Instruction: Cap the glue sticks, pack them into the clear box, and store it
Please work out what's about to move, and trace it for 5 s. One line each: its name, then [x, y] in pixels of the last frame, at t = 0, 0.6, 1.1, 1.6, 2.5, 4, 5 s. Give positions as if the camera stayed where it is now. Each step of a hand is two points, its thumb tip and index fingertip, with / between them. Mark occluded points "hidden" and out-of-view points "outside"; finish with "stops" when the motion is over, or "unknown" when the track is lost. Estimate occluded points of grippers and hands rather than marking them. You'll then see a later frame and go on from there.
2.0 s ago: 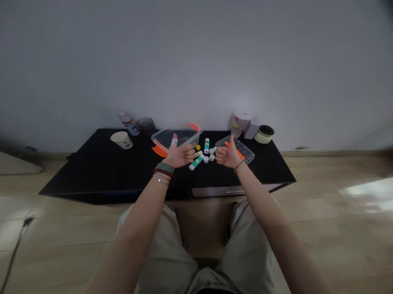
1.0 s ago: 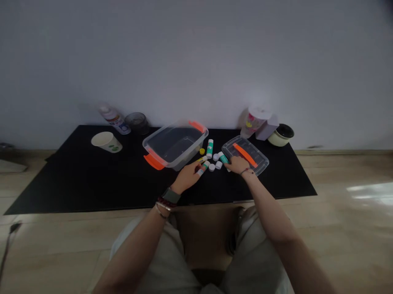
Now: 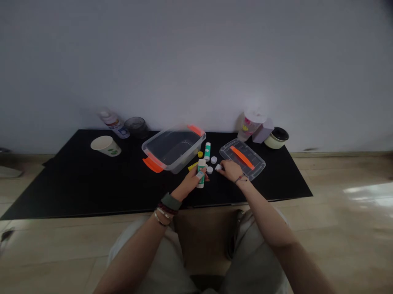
green and white glue stick: [201, 173] [206, 177] [206, 184] [204, 181] [209, 179] [211, 180] [171, 150]
white glue cap: [219, 167] [215, 164] [214, 171] [210, 165] [212, 168] hidden [167, 143]
left hand: [209, 168]/[206, 169] [213, 175]/[210, 174] [213, 176]/[212, 179] [209, 170]/[211, 174] [213, 179]/[212, 171] [214, 182]/[213, 172] [174, 148]/[170, 136]
right hand: [218, 170]/[220, 168] [213, 169]/[214, 161] [211, 177]/[213, 169] [210, 170]/[207, 163] [210, 165]/[212, 173] [213, 167]/[213, 173] [208, 169]/[205, 164]

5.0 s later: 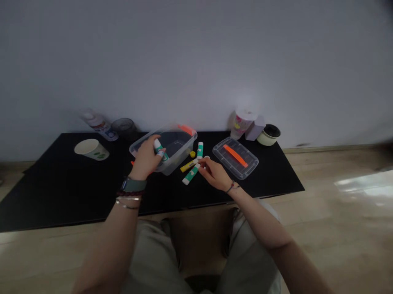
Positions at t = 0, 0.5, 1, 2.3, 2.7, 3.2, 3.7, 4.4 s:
green and white glue stick: [161, 151] hidden hidden [158, 162] stops
green and white glue stick: [190, 175] [190, 175] [190, 175] [196, 169] [195, 171] [197, 171] [198, 174] [201, 177]
white glue cap: [157, 144] hidden hidden [154, 158] stops
white glue cap: hidden [204, 169] [204, 169] [204, 169] [203, 170] [213, 155] [208, 161] [209, 169]
right hand: [199, 169]/[197, 164] [199, 171]/[198, 165] [199, 171]/[200, 165] [208, 164]/[210, 163] [203, 175]/[203, 167] [213, 154]/[213, 156] [206, 163]/[206, 162] [205, 163]/[209, 171]

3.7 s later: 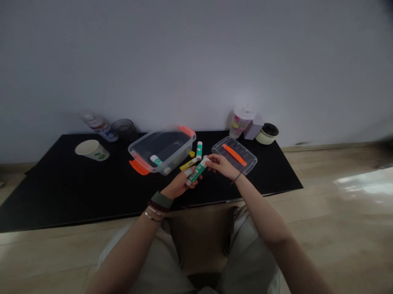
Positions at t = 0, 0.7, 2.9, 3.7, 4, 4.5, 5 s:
green and white glue stick: [196, 173] [200, 176] [200, 176] [200, 174] [187, 160] [168, 148] [166, 152]
white glue cap: [206, 160] [208, 168] hidden hidden [180, 153] [165, 141] [163, 146]
left hand: [198, 165]/[201, 169] [205, 174]/[205, 178] unknown
right hand: [205, 163]/[204, 161] [204, 162]/[207, 170] [203, 160]/[204, 168] [201, 161]/[202, 165] [200, 167]/[201, 157] [203, 162]/[206, 152] [207, 156]/[210, 150]

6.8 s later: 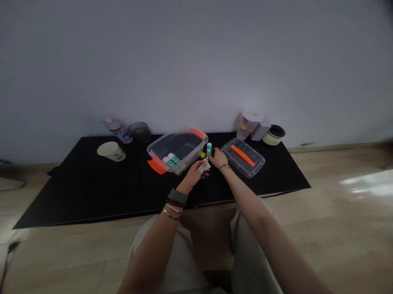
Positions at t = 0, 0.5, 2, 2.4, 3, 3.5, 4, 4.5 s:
green and white glue stick: [209, 151] [215, 150] [217, 173] [217, 169] [212, 163] [217, 164] stops
white glue cap: [206, 165] [205, 164] [213, 170] [212, 164] [210, 157] [214, 156] [212, 154] [211, 156]
left hand: [208, 162]/[207, 164] [206, 161]/[204, 165] [214, 151]/[220, 156] [218, 152]/[222, 153] [206, 149]/[208, 148] [213, 154]/[214, 151] stops
right hand: [208, 154]/[213, 151] [214, 154]/[216, 155] [219, 177]/[220, 173] [220, 172]/[220, 170] [211, 167]/[214, 165] [210, 172]/[214, 173] [210, 168]/[213, 169] [206, 174]/[213, 175]

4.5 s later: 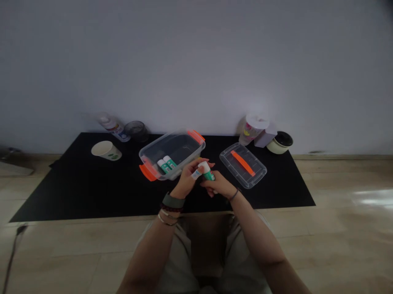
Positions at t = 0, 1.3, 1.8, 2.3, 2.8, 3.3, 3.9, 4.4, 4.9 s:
green and white glue stick: [209, 177] [178, 150] [178, 156] [177, 160] stops
white glue cap: [204, 167] [176, 140] [175, 144] [173, 149] [171, 155] stops
yellow glue stick: [195, 173] [195, 173] [195, 173] [195, 173] [197, 172] [199, 171] [201, 170] [205, 167] [205, 171]
yellow glue cap: [200, 160] [200, 160] [200, 160] [200, 160] [200, 160] [200, 161] [215, 155] [214, 165] [215, 162]
left hand: [204, 167]/[208, 161] [178, 139]/[176, 139] unknown
right hand: [200, 185]/[207, 186] [216, 157]/[208, 164] [215, 158]/[208, 166] [215, 159]/[207, 167] [222, 154]/[216, 162] [205, 163]/[199, 159] [218, 159]/[214, 156] [211, 169]/[213, 164] [212, 163]/[213, 159]

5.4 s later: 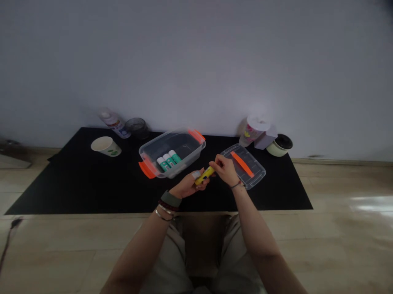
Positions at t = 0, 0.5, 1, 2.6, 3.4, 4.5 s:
yellow glue stick: [204, 176] [206, 174] [205, 177] [192, 140] hidden [187, 158]
yellow glue cap: [211, 169] [212, 167] [211, 169] [185, 132] hidden [184, 151]
left hand: [206, 167]/[212, 178] [211, 170]/[211, 177] [210, 169]/[212, 178] [193, 140]/[189, 133] [185, 157]/[181, 153] [168, 171]/[174, 162]
right hand: [209, 162]/[217, 168] [212, 159]/[215, 165] [211, 158]/[214, 166] [223, 153]/[221, 152] [221, 153]/[220, 152] [229, 151]/[227, 154]

